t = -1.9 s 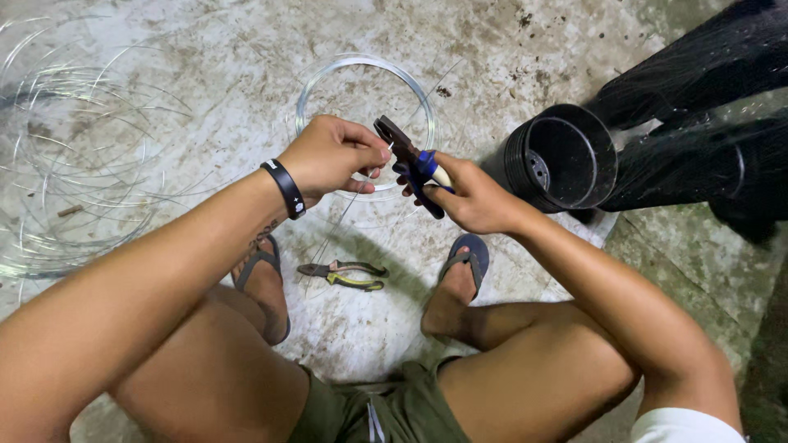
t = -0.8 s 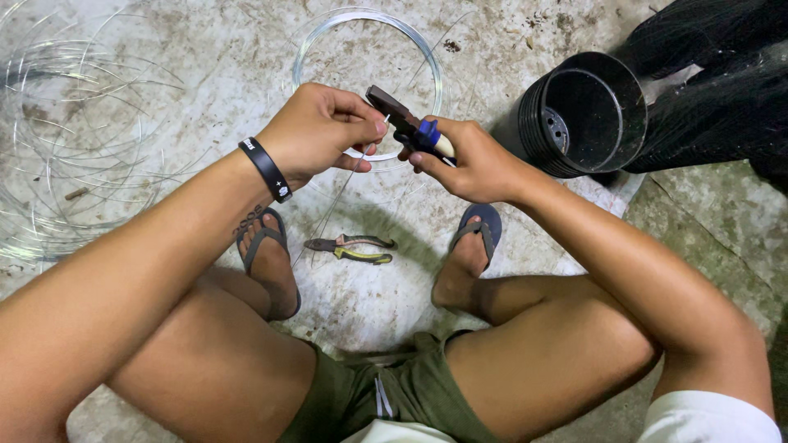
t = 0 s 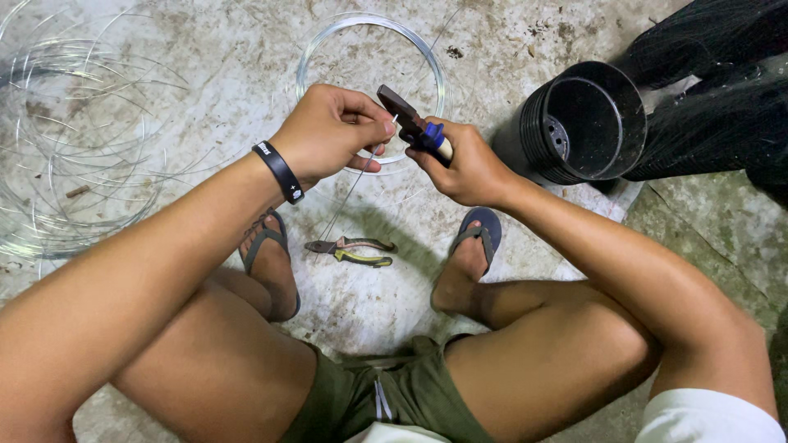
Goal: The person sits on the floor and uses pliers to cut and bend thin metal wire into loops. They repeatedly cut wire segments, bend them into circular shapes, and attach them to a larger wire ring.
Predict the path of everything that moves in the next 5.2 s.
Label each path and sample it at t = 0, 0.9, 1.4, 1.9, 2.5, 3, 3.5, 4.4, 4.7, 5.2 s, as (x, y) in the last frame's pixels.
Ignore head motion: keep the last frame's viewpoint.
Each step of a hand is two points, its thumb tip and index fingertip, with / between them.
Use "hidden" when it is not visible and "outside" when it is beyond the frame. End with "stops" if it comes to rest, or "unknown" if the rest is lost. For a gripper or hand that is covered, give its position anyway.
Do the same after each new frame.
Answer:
blue-handled pliers: (416, 127) (414, 115) (437, 91) (442, 85) (454, 80) (501, 70) (510, 71) (486, 82) (460, 228) (428, 228)
curved length of thin wire: (374, 153) (369, 138) (369, 149) (380, 156) (379, 155) outside outside (329, 91) (258, 99) (226, 64)
cut piece of thin wire: (393, 121) (387, 108) (369, 149) (380, 156) (379, 155) outside outside hidden hidden hidden
left hand: (392, 127)/(392, 132) (387, 116)/(386, 115) (390, 128)/(391, 127) (402, 139)/(402, 138) (401, 131)/(402, 131) outside outside (344, 70)/(355, 75) (271, 26)/(287, 41) outside/(229, 26)
right hand: (409, 154)/(412, 144) (417, 145)/(418, 138) (420, 133)/(422, 111) (410, 130)/(419, 112) (422, 126)/(429, 110) (458, 120)/(464, 104) (461, 112)/(464, 94) (475, 106)/(472, 104) (469, 235)/(475, 216) (380, 206)/(368, 184)

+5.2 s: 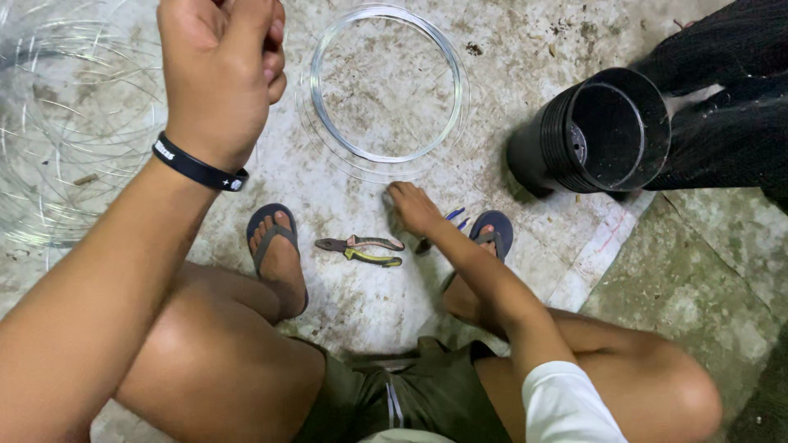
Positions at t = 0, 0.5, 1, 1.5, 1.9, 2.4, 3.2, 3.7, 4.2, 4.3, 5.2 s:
curved length of thin wire: (261, 74) (253, 72) (261, 58) (305, 54) (327, 61) (349, 57) (352, 81) (358, 63) (381, 64) (375, 50) outside
left hand: outside/(267, 34) outside outside/(290, 1) (317, 7)/(330, 20) (340, 26)/(352, 39) (357, 24)/(364, 33) (366, 22)/(375, 27) (361, 22)/(367, 26) (368, 38)/(370, 42) (363, 28)/(367, 32) outside
right hand: (394, 208)/(383, 185) (366, 189)/(357, 175) (381, 176)/(385, 164) (465, 105)/(476, 89) (468, 86)/(474, 77) (495, 42)/(494, 54) (494, 68)/(480, 57) (477, 80)/(462, 76) (507, 74)/(491, 80) (504, 80)/(493, 84) (508, 113)/(493, 105)

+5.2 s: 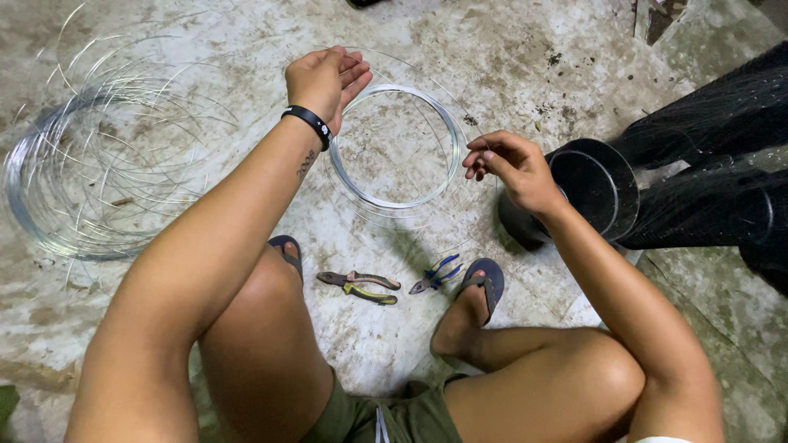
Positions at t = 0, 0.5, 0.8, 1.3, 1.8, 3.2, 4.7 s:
curved length of thin wire: (351, 49) (337, 39) (371, 53) (415, 74) (398, 66) (400, 57) (428, 71)
left hand: (339, 44)/(348, 49) (322, 31)/(332, 36) (353, 33)/(359, 37) (412, 60)/(415, 71) (378, 47)/(384, 49) (383, 39)/(391, 43) (413, 56)/(395, 33)
right hand: (486, 155)/(473, 149) (480, 172)/(467, 170) (471, 188)/(465, 190) (463, 153)/(454, 152) (463, 163)/(454, 164) (469, 138)/(471, 140) (459, 111)/(441, 105)

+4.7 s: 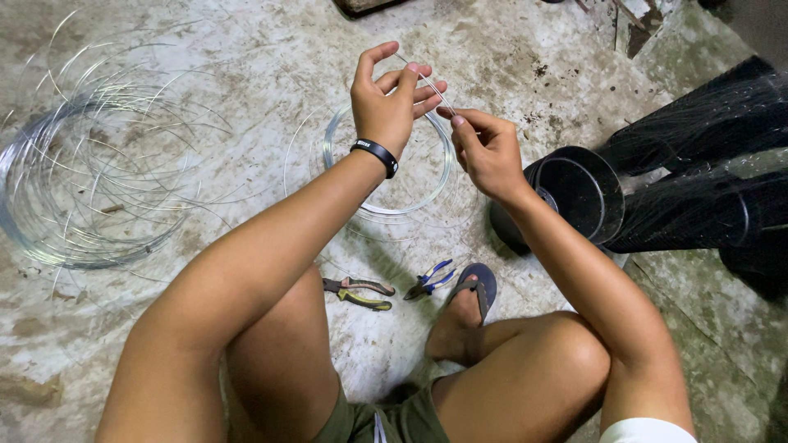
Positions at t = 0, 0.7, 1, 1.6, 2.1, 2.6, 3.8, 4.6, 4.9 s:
left hand: (412, 67)/(394, 45) (405, 59)/(392, 45) (404, 57)/(393, 41) (417, 63)/(402, 37) (412, 60)/(399, 45) (414, 62)/(400, 47) (395, 54)/(381, 42) stops
right hand: (455, 120)/(438, 114) (452, 118)/(436, 113) (457, 121)/(443, 115) (461, 124)/(451, 128) (459, 124)/(448, 126) (457, 121)/(444, 123) (451, 139)/(441, 138) (456, 139)/(445, 138) (451, 147)/(440, 148)

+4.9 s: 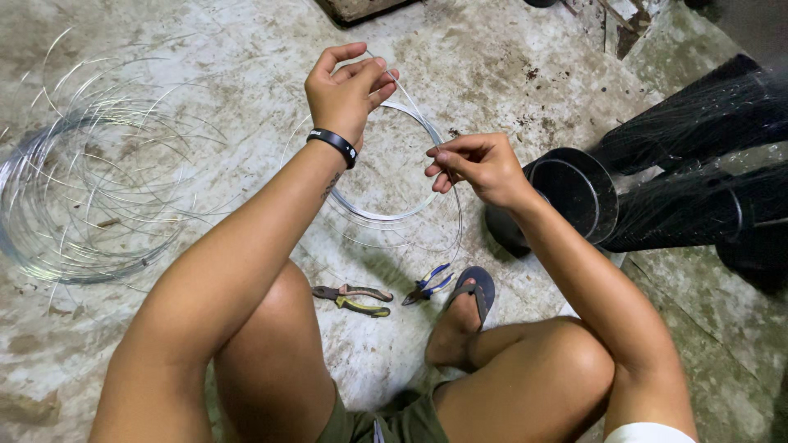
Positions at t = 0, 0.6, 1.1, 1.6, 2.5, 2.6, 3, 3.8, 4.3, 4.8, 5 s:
curved length of thin wire: (406, 94) (422, 113) (417, 103) (427, 107) (412, 98) (412, 99) (420, 102) (418, 93) (420, 96) (405, 85) (414, 94)
left hand: (380, 63)/(364, 49) (408, 88)/(374, 51) (393, 80)/(348, 48) (429, 107)/(421, 102) (402, 85)/(400, 84) (398, 83)/(395, 82) (427, 108)/(422, 107) (425, 100)/(421, 98) (434, 118)/(431, 116) (395, 75)/(391, 74) (418, 103)/(413, 98)

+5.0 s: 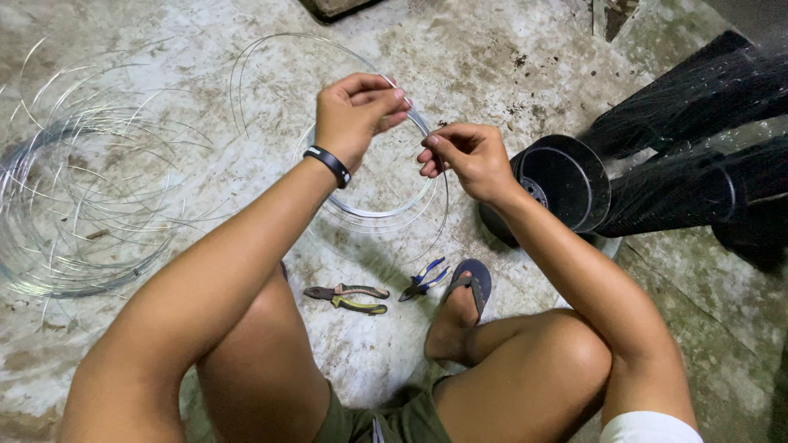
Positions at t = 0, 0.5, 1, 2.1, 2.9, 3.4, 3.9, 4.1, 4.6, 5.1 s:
blue-handled pliers: (420, 283) (420, 283) (420, 283) (420, 283) (420, 283) (420, 283) (420, 283) (418, 283) (404, 286) (356, 232)
curved length of thin wire: (392, 84) (379, 71) (399, 95) (394, 79) (416, 115) (396, 174) (349, 179) (335, 182) (318, 176) (336, 174)
left hand: (396, 92)/(391, 88) (370, 62)/(368, 63) (411, 105)/(408, 104) (400, 88)/(397, 83) (417, 129)/(413, 114) (407, 181)/(400, 179) (360, 177)/(355, 180) (346, 181)/(342, 186) (329, 173)/(327, 177) (351, 170)/(347, 173)
right hand: (434, 139)/(426, 143) (436, 141)/(426, 145) (433, 141)/(424, 145) (435, 141)/(427, 145) (432, 150)/(425, 153) (416, 190)/(415, 198) (452, 279)/(441, 255) (434, 288)/(421, 276) (414, 296)/(404, 281) (340, 249)/(345, 218)

